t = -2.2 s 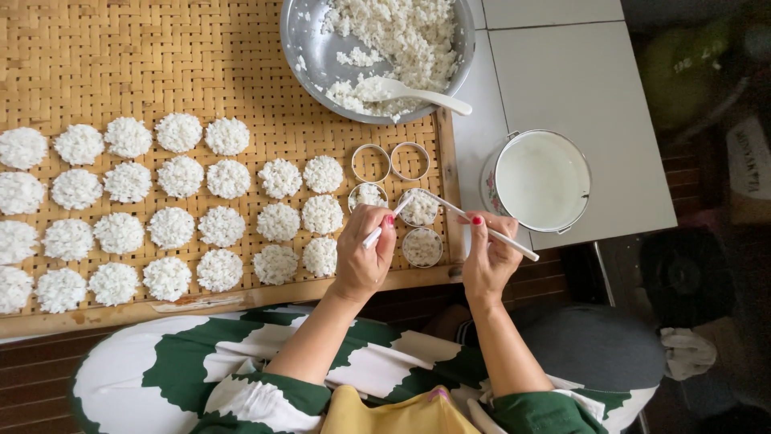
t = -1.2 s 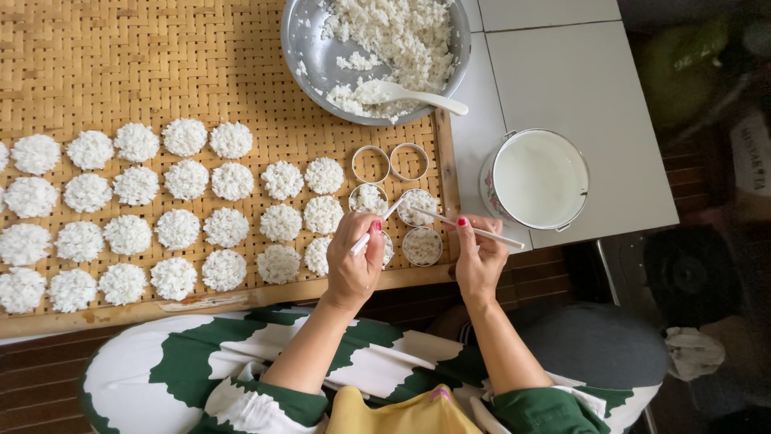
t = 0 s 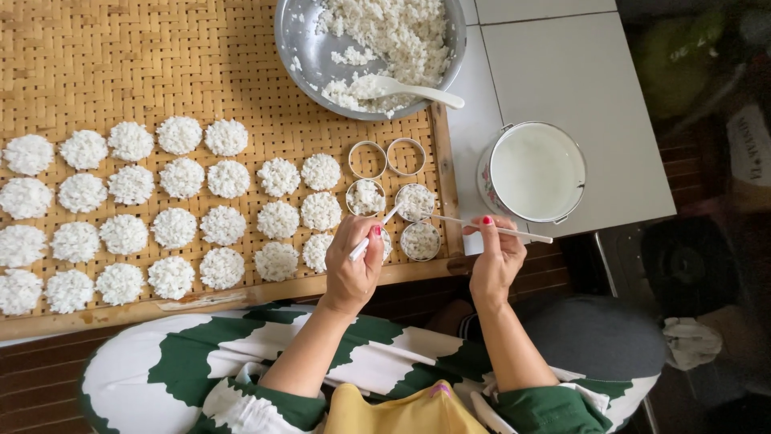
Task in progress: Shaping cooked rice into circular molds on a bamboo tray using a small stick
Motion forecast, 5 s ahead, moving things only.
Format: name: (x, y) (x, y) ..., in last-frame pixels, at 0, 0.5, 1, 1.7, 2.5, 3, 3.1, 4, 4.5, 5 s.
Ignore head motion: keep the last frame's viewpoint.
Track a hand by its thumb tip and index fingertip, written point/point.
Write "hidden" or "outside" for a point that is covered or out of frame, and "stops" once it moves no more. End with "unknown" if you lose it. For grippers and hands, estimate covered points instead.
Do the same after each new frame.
white chopstick: (376, 230) (376, 234) (374, 234) (373, 229) (324, 225) (326, 218) (325, 220) (323, 222) (327, 222) (331, 228)
white chopstick: (488, 228) (484, 224) (494, 221) (479, 216) (484, 221) (434, 216) (432, 218) (416, 238) (411, 238) (444, 244)
left hand: (376, 227)/(384, 226) (378, 227)/(386, 228) (375, 229)/(384, 227) (371, 228)/(382, 226) (324, 223)/(333, 219) (325, 215)/(334, 211) (328, 219)/(333, 215) (323, 222)/(330, 218) (327, 224)/(335, 218) (331, 227)/(339, 223)
right hand: (486, 214)/(474, 222) (481, 213)/(469, 220) (495, 209)/(481, 216) (479, 205)/(467, 209) (483, 211)/(469, 216) (425, 210)/(417, 206) (421, 213)/(416, 211) (400, 229)/(393, 227) (403, 231)/(392, 229) (434, 234)/(426, 237)

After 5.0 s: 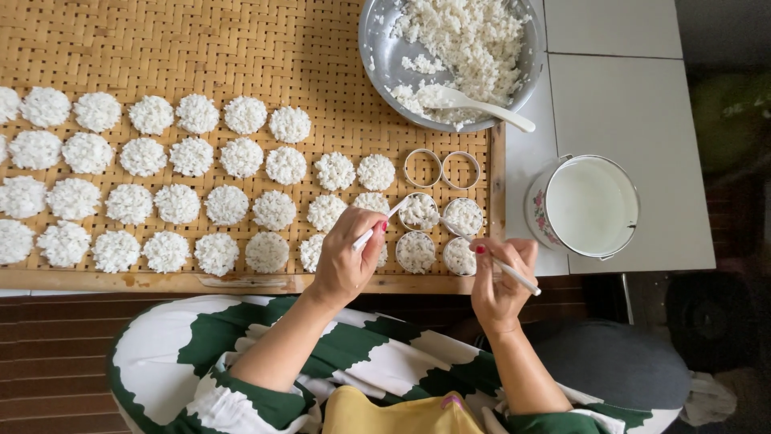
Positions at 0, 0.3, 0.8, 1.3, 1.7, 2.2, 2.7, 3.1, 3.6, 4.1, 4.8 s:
white chopstick: (381, 223) (385, 228) (381, 223) (386, 229) (389, 228) (388, 228) (389, 231) (392, 228) (379, 235) (369, 146) (376, 134)
white chopstick: (489, 256) (477, 252) (458, 253) (455, 252) (451, 257) (455, 248) (455, 241) (463, 244) (511, 239) (512, 78) (467, 58)
white plastic rice paddle: (476, 105) (476, 105) (476, 105) (476, 105) (476, 105) (476, 105) (476, 105) (476, 105) (476, 105) (469, 77) (427, 57)
left hand: (382, 222)/(389, 219) (387, 225)/(394, 224) (379, 223)/(387, 221) (393, 230)/(394, 228) (393, 229)/(395, 229) (394, 228)/(394, 228) (397, 228)/(398, 226) (397, 227)/(401, 224) (390, 230)/(395, 225) (329, 103)/(354, 131) (372, 90)/(357, 76)
right hand: (480, 244)/(471, 246) (468, 242)/(460, 241) (442, 238)/(433, 235) (443, 242)/(437, 239) (436, 244)/(430, 241) (442, 235)/(435, 232) (449, 232)/(439, 228) (453, 231)/(444, 228) (500, 217)/(481, 211) (479, 85)/(478, 81) (439, 70)/(429, 56)

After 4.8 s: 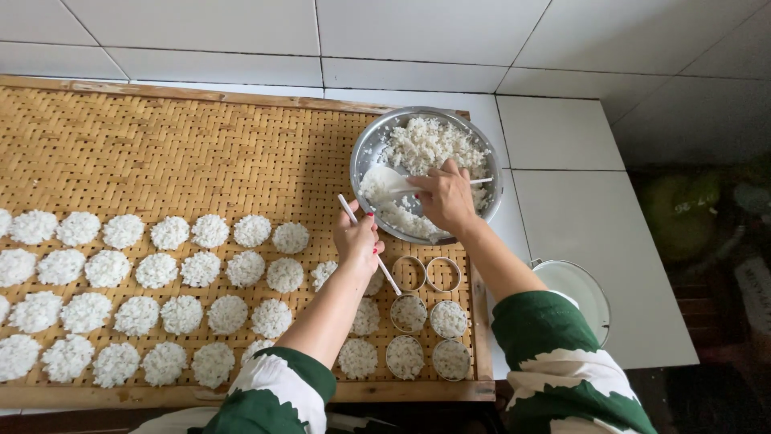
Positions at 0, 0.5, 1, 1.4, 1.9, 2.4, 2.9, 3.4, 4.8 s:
white chopstick: (370, 245) (361, 244) (357, 285) (380, 309) (387, 317) (377, 316) (352, 328) (367, 331) (376, 337)
white chopstick: (441, 186) (456, 193) (506, 289) (488, 308) (490, 311) (515, 279) (479, 204) (465, 343) (438, 348)
white plastic rice paddle: (410, 186) (423, 197) (464, 291) (446, 302) (448, 302) (471, 264) (448, 203) (450, 214) (450, 214)
steel bowl of cooked rice: (426, 175) (408, 184) stops
left hand: (366, 211)/(354, 201) (356, 212)/(353, 205) (342, 271)/(370, 274) (382, 302)/(391, 306) (391, 309)/(396, 314) (378, 308)/(386, 314) (357, 322)/(361, 319) (369, 330)/(375, 325) (381, 335)/(385, 332)
right hand: (420, 194)/(411, 184) (441, 200)/(427, 190) (479, 302)/(466, 286) (457, 310)/(442, 297) (459, 311)/(447, 295) (484, 275)/(476, 262) (456, 207)/(453, 197) (458, 342)/(452, 335) (428, 341)/(423, 340)

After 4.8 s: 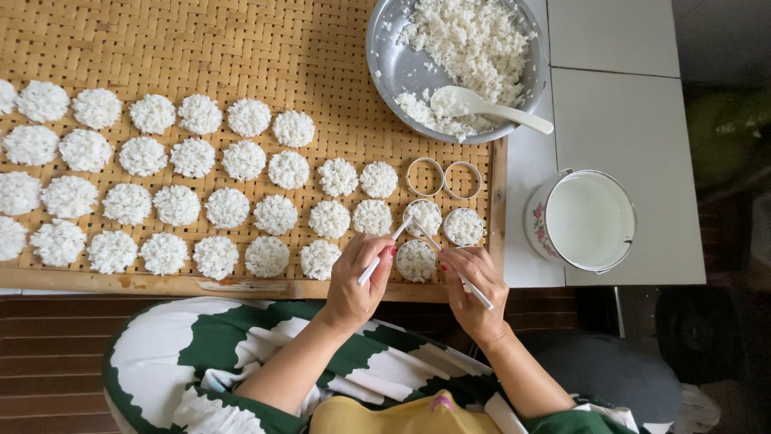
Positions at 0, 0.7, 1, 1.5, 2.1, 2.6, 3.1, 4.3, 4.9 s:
white chopstick: (454, 265) (467, 272) (468, 273) (460, 259) (462, 250) (469, 249) (472, 254) (480, 263) (481, 251)
left hand: (391, 247)/(397, 244) (395, 248)/(398, 245) (392, 247)/(398, 244) (392, 244)/(396, 242) (398, 245)/(400, 241) (396, 241)/(401, 235) (402, 247)/(408, 240) stops
right hand: (444, 257)/(438, 255) (459, 264)/(451, 264) (458, 265)/(450, 264) (454, 252)/(445, 249) (457, 244)/(450, 244) (464, 241)/(455, 238) (467, 247)/(457, 245) (471, 253)/(463, 253) (472, 241)/(465, 239)

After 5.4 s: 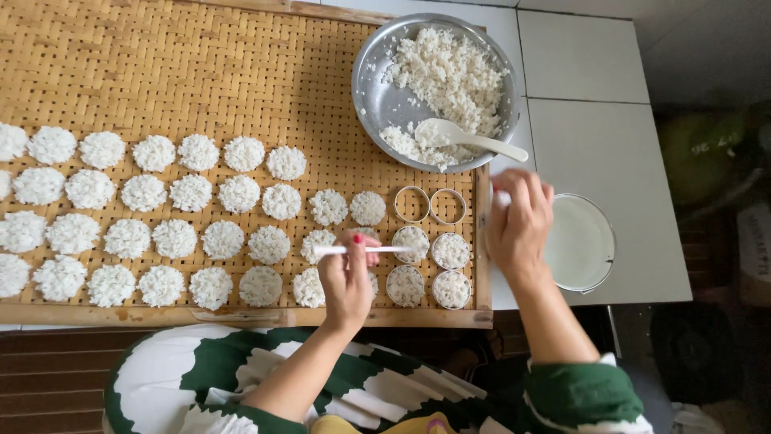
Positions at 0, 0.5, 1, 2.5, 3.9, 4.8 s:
white chopstick: (364, 250) (353, 183) (369, 162) (376, 173) (370, 168) (373, 166)
white chopstick: (504, 199) (528, 105) (488, 90) (472, 104) (497, 99) (496, 108)
white plastic rice paddle: (467, 139) (481, 94) (443, 82) (438, 104) (456, 105) (452, 121)
steel bowl of cooked rice: (436, 93) (432, 105) (447, 93) (457, 89) (446, 85) (445, 84)
left hand: (361, 237)/(379, 248) (346, 138)/(350, 145) (374, 126)/(362, 118) (386, 139)/(365, 115) (375, 136)/(354, 114) (376, 140)/(370, 131)
right hand: (497, 187)/(491, 187) (492, 105)/(485, 84) (450, 91)/(441, 72) (446, 110)/(438, 95) (462, 113)/(454, 97) (459, 122)/(449, 106)

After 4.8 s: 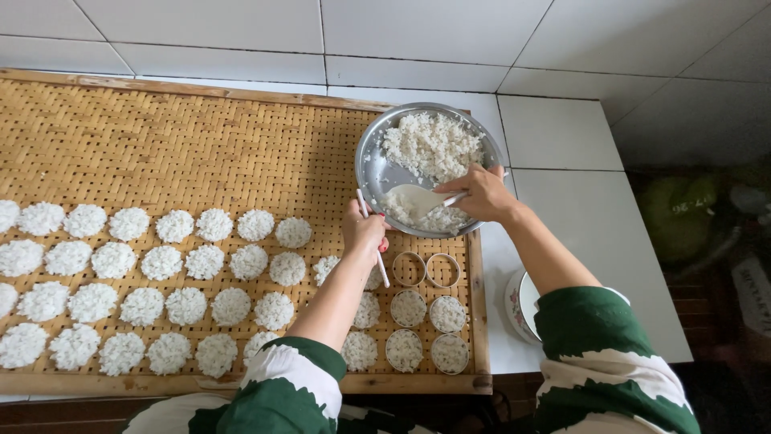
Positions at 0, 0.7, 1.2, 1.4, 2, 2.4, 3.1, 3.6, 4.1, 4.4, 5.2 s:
white chopstick: (373, 237) (370, 242) (354, 230) (363, 248) (391, 278) (392, 284) (364, 243) (373, 244) (378, 245) (378, 245) (379, 211)
white chopstick: (475, 188) (475, 190) (523, 250) (505, 277) (492, 296) (492, 299) (521, 222) (466, 201) (474, 203) (472, 209) (482, 214)
white plastic rice paddle: (438, 199) (437, 192) (474, 242) (465, 265) (450, 274) (452, 274) (478, 200) (433, 209) (434, 209) (434, 212) (443, 214)
steel bowl of cooked rice: (429, 170) (418, 170) (417, 173) (417, 173) (417, 173) (417, 173) (417, 173) (412, 168) (414, 169) (416, 170) (422, 175)
left hand: (376, 215)/(371, 209) (373, 218)/(368, 215) (346, 219)/(371, 230) (351, 236)/(372, 248) (394, 272)/(402, 274) (394, 280)/(403, 281) (350, 229)/(370, 240) (364, 214)/(369, 227) (366, 216)/(371, 227) (367, 216)/(372, 226) (395, 220)/(393, 216)
right hand: (445, 200)/(436, 187) (446, 204)/(442, 191) (487, 252)/(482, 238) (482, 279)/(469, 264) (465, 298)/(453, 268) (465, 289)/(455, 268) (487, 211)/(482, 197) (446, 213)/(432, 200) (447, 211)/(432, 200) (446, 216)/(436, 205) (455, 221)/(450, 211)

